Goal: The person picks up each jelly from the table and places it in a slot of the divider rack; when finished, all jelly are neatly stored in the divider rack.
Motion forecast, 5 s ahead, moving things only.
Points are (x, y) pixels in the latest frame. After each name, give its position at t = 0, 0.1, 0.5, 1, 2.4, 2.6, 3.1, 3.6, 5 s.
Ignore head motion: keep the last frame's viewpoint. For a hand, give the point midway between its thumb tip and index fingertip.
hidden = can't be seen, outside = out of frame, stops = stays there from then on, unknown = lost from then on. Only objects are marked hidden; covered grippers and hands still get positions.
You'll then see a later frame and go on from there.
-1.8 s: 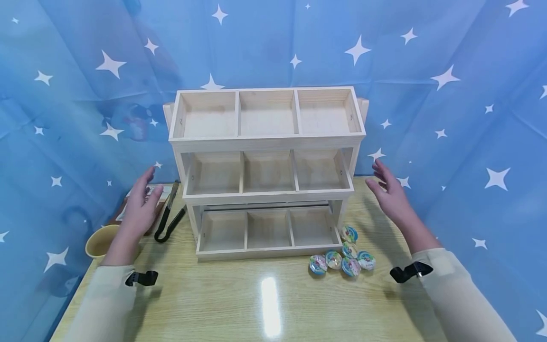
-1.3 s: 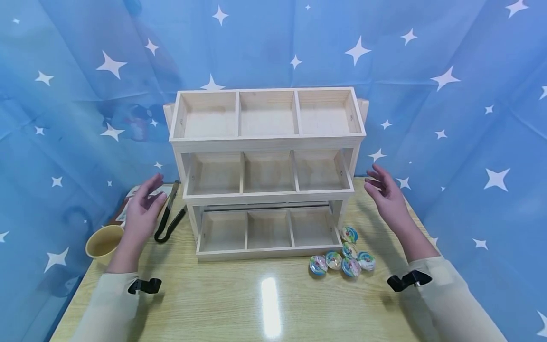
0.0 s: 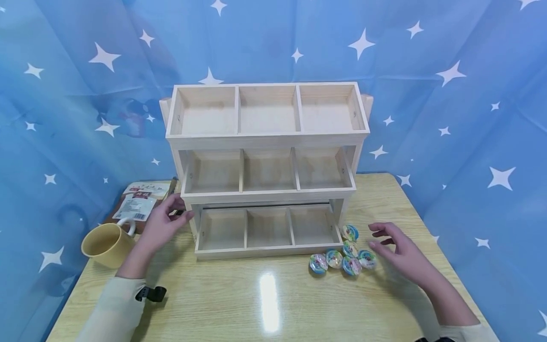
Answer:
white jelly cup: (366, 258) (366, 258) (366, 258) (367, 260) (297, 232) (284, 233) (251, 235) (225, 233) (215, 233)
right hand: (376, 236) (376, 240) (372, 254) (370, 260) (299, 236) (286, 236) (253, 241) (226, 238) (222, 236)

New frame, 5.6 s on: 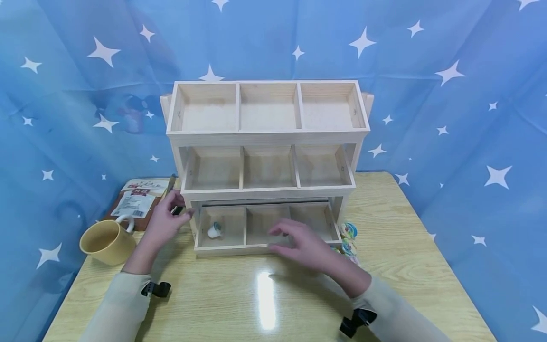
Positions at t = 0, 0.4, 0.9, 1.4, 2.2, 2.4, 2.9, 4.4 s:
pink jelly cup: (348, 264) (348, 264) (348, 264) (348, 264) (349, 263) (348, 265) (340, 265) (238, 233)
right hand: (276, 243) (314, 245) (350, 256) (359, 264) (353, 268) (352, 270) (344, 269) (243, 239)

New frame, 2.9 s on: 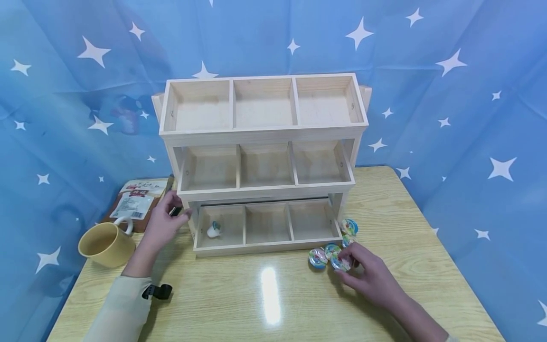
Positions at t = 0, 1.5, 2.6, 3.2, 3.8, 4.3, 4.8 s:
pink jelly cup: (340, 263) (237, 232) (229, 231) stops
right hand: (344, 267) (242, 239) (232, 235) (249, 236) (303, 246) (323, 257) (322, 262)

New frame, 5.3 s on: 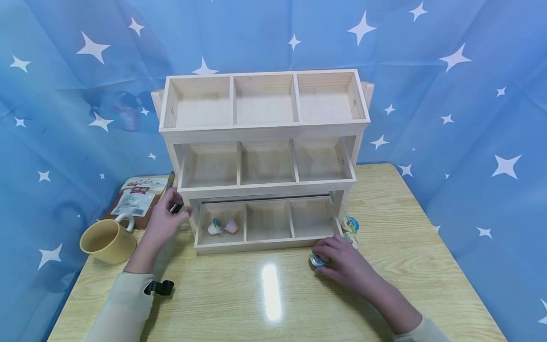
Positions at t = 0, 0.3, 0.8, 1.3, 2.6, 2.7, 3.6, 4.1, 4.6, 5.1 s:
pink jelly cup: (318, 258) (315, 263) (309, 262) (289, 252) (257, 227) (256, 227) (257, 232) stops
right hand: (321, 263) (318, 266) (310, 265) (289, 256) (257, 231) (256, 232) (260, 230) (293, 236) (329, 246) (340, 253)

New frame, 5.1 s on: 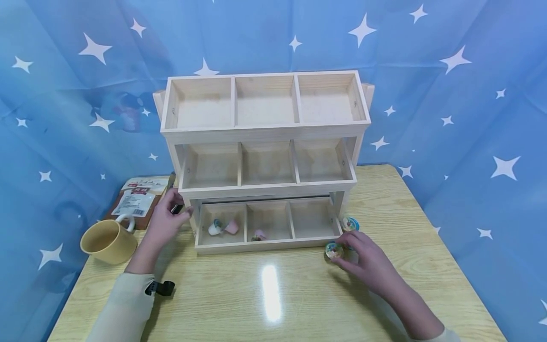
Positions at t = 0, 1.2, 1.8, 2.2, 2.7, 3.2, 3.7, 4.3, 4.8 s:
yellow jelly cup: (333, 251) (329, 262) (316, 254) (297, 242) (280, 231) (277, 229) (274, 234) stops
right hand: (340, 254) (329, 265) (316, 257) (297, 246) (282, 234) (277, 232) (277, 232) (295, 234) (336, 237)

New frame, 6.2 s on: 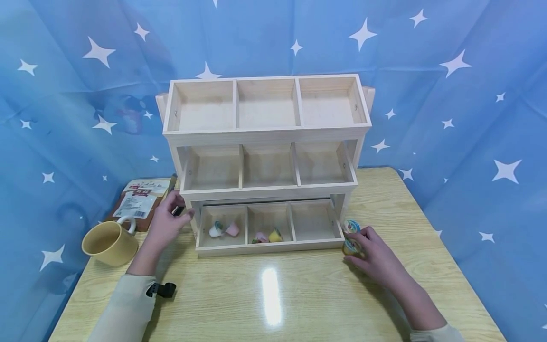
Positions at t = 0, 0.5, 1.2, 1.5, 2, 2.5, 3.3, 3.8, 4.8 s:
yellow jelly cup: (350, 247) (351, 251) (348, 236) (327, 232) (307, 227) (302, 233) stops
right hand: (351, 248) (351, 254) (349, 239) (328, 236) (311, 232) (306, 232) (331, 233) (356, 226) (355, 228)

